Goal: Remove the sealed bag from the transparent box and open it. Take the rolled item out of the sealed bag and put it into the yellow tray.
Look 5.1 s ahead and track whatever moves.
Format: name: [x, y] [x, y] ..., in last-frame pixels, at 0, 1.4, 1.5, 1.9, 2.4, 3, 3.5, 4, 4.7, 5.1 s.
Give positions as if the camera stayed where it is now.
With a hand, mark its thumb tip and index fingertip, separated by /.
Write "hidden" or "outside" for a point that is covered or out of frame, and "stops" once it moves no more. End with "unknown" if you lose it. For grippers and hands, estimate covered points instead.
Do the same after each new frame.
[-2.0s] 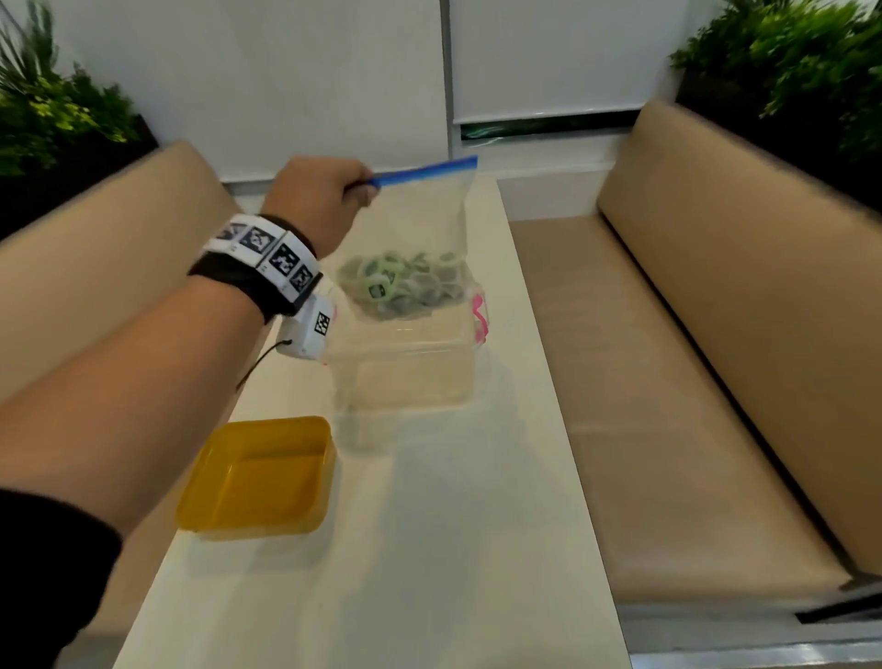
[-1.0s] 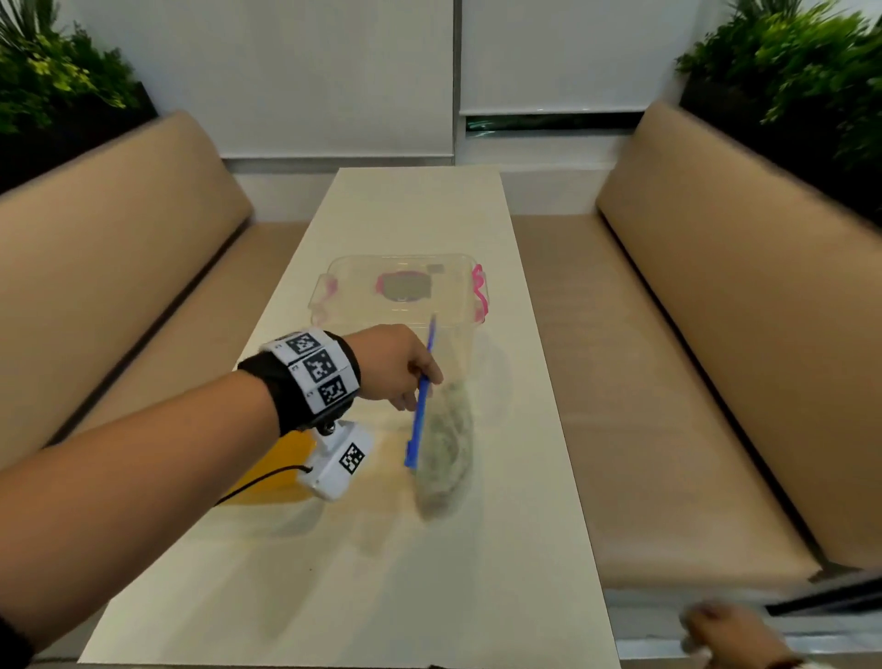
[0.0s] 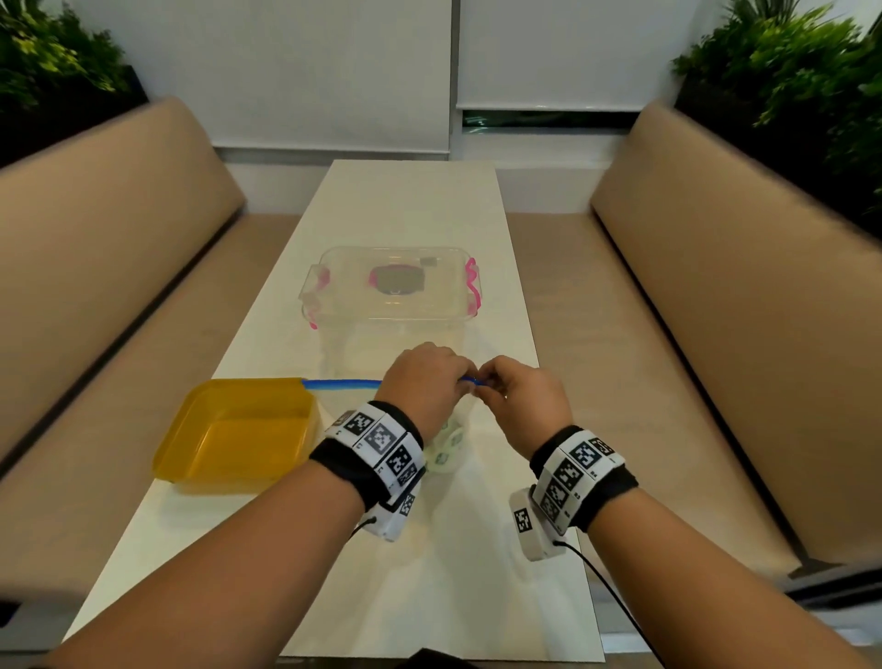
clear zip bag with blue seal: [441, 439] [400, 444] [397, 448] [383, 465] [391, 471] [405, 458] [412, 452] [406, 471] [399, 456] [399, 456]
small pale green rolled packet: hidden hidden hidden hidden hidden hidden hidden hidden [422, 420] [451, 416]
left hand: [477, 371]/[476, 364] [358, 411]/[382, 412] [356, 407]/[381, 414] [351, 435]/[384, 404] [387, 456]/[389, 405] [406, 447]/[370, 468] [387, 486]/[394, 415] [375, 490]/[379, 444] [418, 402]/[419, 404] [411, 456]/[399, 452]
right hand: [474, 386]/[477, 384] [431, 407]/[420, 399] [409, 414]/[412, 407] [426, 423]/[402, 415] [428, 435]/[410, 416] [446, 440]/[417, 422] [451, 456]/[431, 410] [445, 463]/[431, 427] [414, 431]/[413, 409] [442, 419]/[445, 421]

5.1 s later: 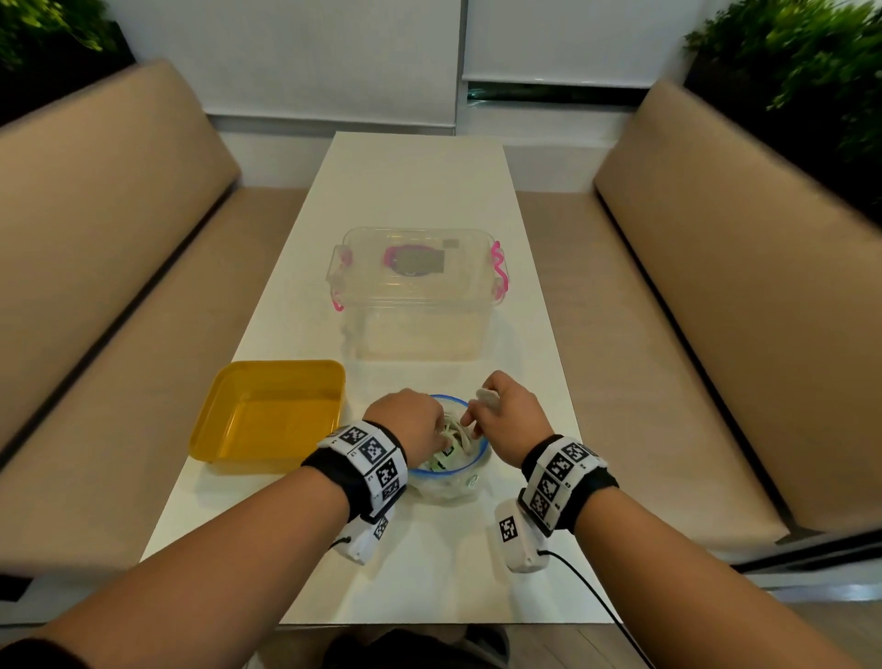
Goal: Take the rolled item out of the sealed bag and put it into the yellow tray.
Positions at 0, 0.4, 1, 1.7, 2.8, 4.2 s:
small pale green rolled packet: [488, 399] [463, 397] [355, 372] [348, 402] [320, 386] [309, 392]
small pale green rolled packet: hidden [436, 405] [306, 349] [327, 393] [307, 426] [315, 365]
left hand: [449, 437]/[436, 433] [438, 394]/[438, 394] [299, 336]/[303, 336] [315, 373]/[319, 380] [315, 401]/[316, 391] [315, 353]/[314, 351]
right hand: [479, 402]/[482, 404] [451, 408]/[440, 396] [343, 375]/[353, 364] [343, 407]/[353, 418] [344, 397]/[336, 383] [313, 372]/[318, 372]

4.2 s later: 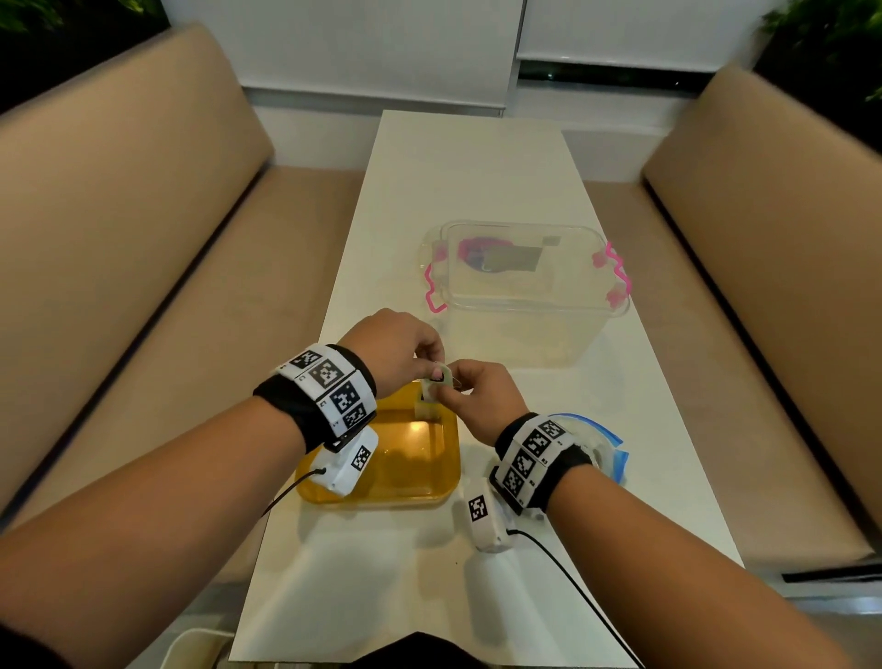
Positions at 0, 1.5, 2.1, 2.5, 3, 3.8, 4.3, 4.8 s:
clear zip bag with blue seal: [590, 446] [540, 472] [515, 463] [504, 466] stops
small pale green rolled packet: [440, 379] [437, 411] [437, 411] [437, 411] [437, 411] [437, 411] [437, 411] hidden
small pale green rolled packet: hidden hidden hidden [607, 428] [615, 437] [559, 411] [504, 390] [485, 400]
small pale green rolled packet: hidden hidden hidden hidden hidden [531, 408] [428, 432] [436, 425]
left hand: [442, 367]/[438, 363] [573, 485]/[556, 415] [559, 439]/[548, 430] [594, 425]/[588, 421] [575, 487]/[566, 482] [538, 394]/[535, 395] [413, 413]/[421, 416] [435, 400]/[428, 398]
right hand: [431, 385]/[433, 385] [584, 488]/[579, 421] [580, 471]/[582, 414] [596, 438]/[610, 442] [609, 451]/[610, 453] [517, 420]/[538, 428] [495, 391]/[498, 398] [481, 398]/[483, 398]

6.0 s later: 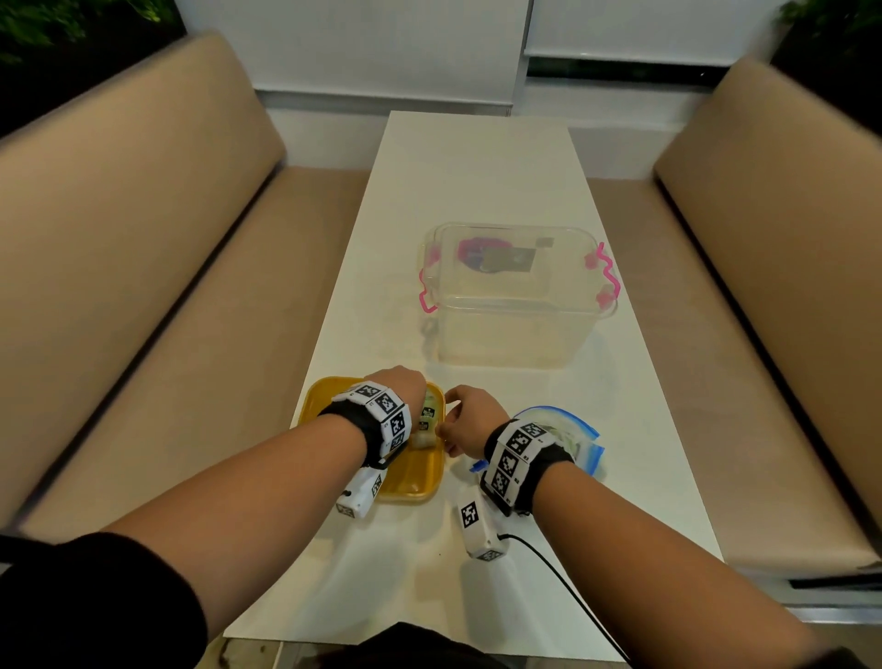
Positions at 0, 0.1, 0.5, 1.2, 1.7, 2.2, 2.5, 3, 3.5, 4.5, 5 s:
clear zip bag with blue seal: [562, 436] [562, 436] [562, 436] [531, 474] [512, 465] [504, 461] stops
small pale green rolled packet: hidden hidden hidden hidden [560, 453] [602, 408] [620, 421] [600, 418] hidden hidden [476, 411]
small pale green rolled packet: hidden hidden hidden hidden hidden hidden [560, 456] [578, 419] [517, 411] [423, 448] [425, 439]
left hand: [409, 429]/[405, 417] [413, 421]/[407, 413] [457, 384]/[454, 379] [552, 486]/[556, 430] [548, 445]/[551, 443] [592, 409]/[588, 409] [545, 459]/[540, 441] [560, 407]/[569, 383] [506, 383]/[515, 381] [419, 444]/[411, 433] [441, 400]/[447, 385]
right hand: [442, 433]/[443, 402] [443, 432]/[444, 402] [502, 390]/[487, 374] [566, 490]/[562, 445] [569, 471]/[568, 408] [579, 416]/[602, 426] [609, 433]/[635, 444] [573, 426]/[564, 413] [516, 403]/[512, 391] [488, 394]/[480, 381] [472, 395]/[464, 381]

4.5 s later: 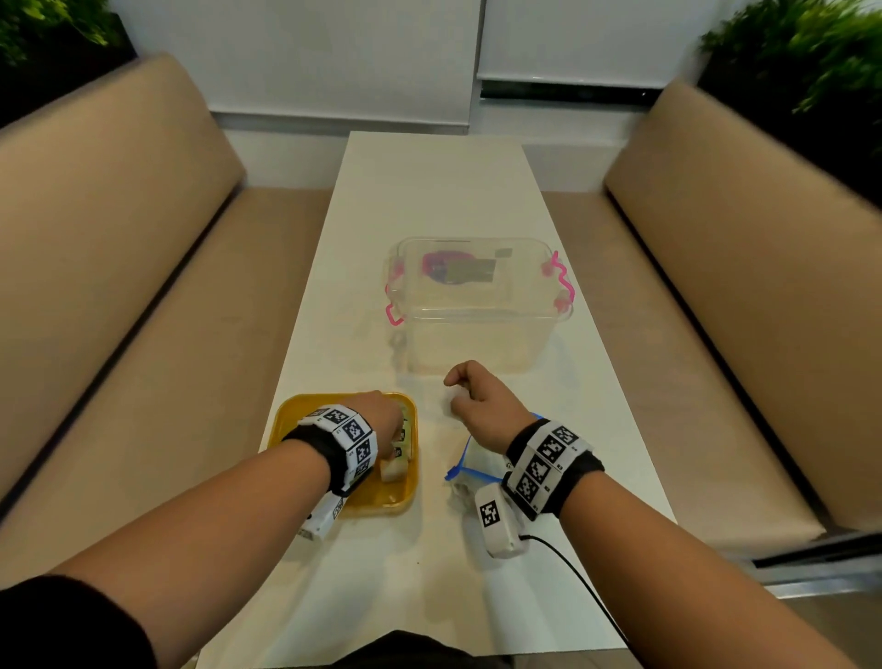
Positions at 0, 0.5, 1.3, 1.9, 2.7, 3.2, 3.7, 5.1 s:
small pale green rolled packet: hidden [446, 416] [396, 392] [397, 462] [395, 439] stops
small pale green rolled packet: hidden hidden hidden hidden hidden hidden [522, 455] [558, 410]
left hand: [392, 455]/[384, 445] [410, 408]/[416, 393] [404, 392]/[406, 377] [388, 466]/[378, 456] [383, 470]/[375, 443] [498, 418]/[492, 409] [508, 450]/[518, 443] [538, 402]/[536, 404]
right hand: [456, 399]/[447, 388] [440, 402]/[432, 389] [404, 394]/[412, 400] [422, 434]/[418, 418] [424, 435]/[417, 414] [525, 398]/[514, 391] [550, 482]/[540, 434] [533, 408]/[532, 412]

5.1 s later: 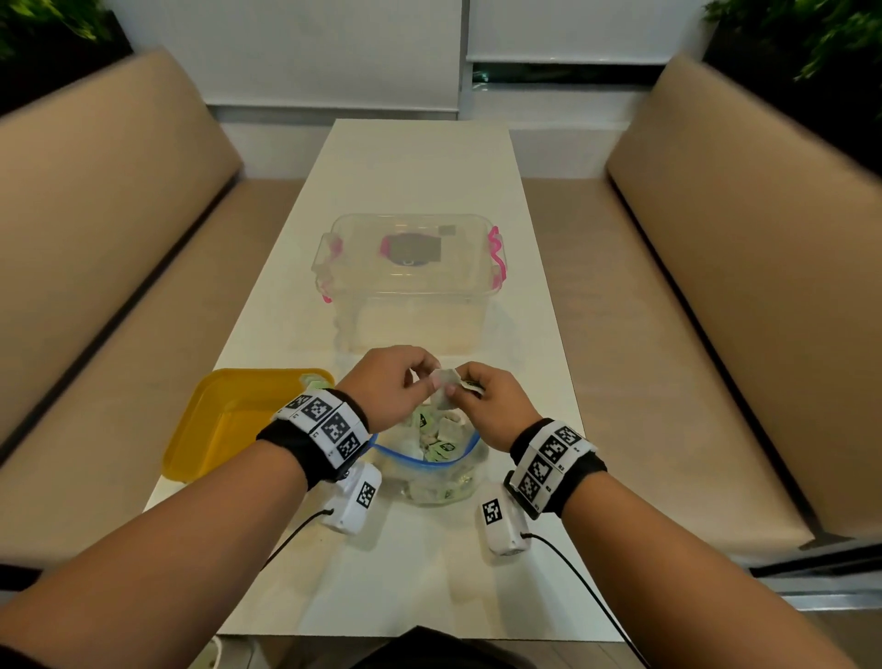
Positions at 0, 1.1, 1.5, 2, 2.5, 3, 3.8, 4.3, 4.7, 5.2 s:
clear zip bag with blue seal: [434, 455] [434, 455] [434, 455] [434, 455] [434, 455] [434, 455] [434, 455] [434, 455] [450, 470] [444, 478]
small pale green rolled packet: [470, 388] [333, 361] [346, 362] [344, 376] [314, 370] [298, 438] [321, 431] [313, 424] stops
small pale green rolled packet: [444, 382] [294, 350] [293, 417] [307, 425] [299, 418] [299, 418] hidden hidden hidden hidden
left hand: [442, 377]/[440, 379] [297, 338]/[304, 338] [300, 408]/[305, 404] [309, 412]/[315, 410] [313, 358]/[315, 357] [294, 432]/[297, 426] [286, 436]/[300, 415] [329, 404]/[307, 390] [431, 424]/[442, 418] [459, 450]/[457, 419]
right hand: [442, 385]/[444, 389] [305, 363]/[309, 363] [352, 357]/[338, 363] [348, 378]/[348, 376] [312, 378]/[317, 381] [327, 411]/[337, 387] [328, 417]/[336, 393] [370, 375]/[365, 363] [460, 412]/[449, 406] [473, 453]/[471, 432]

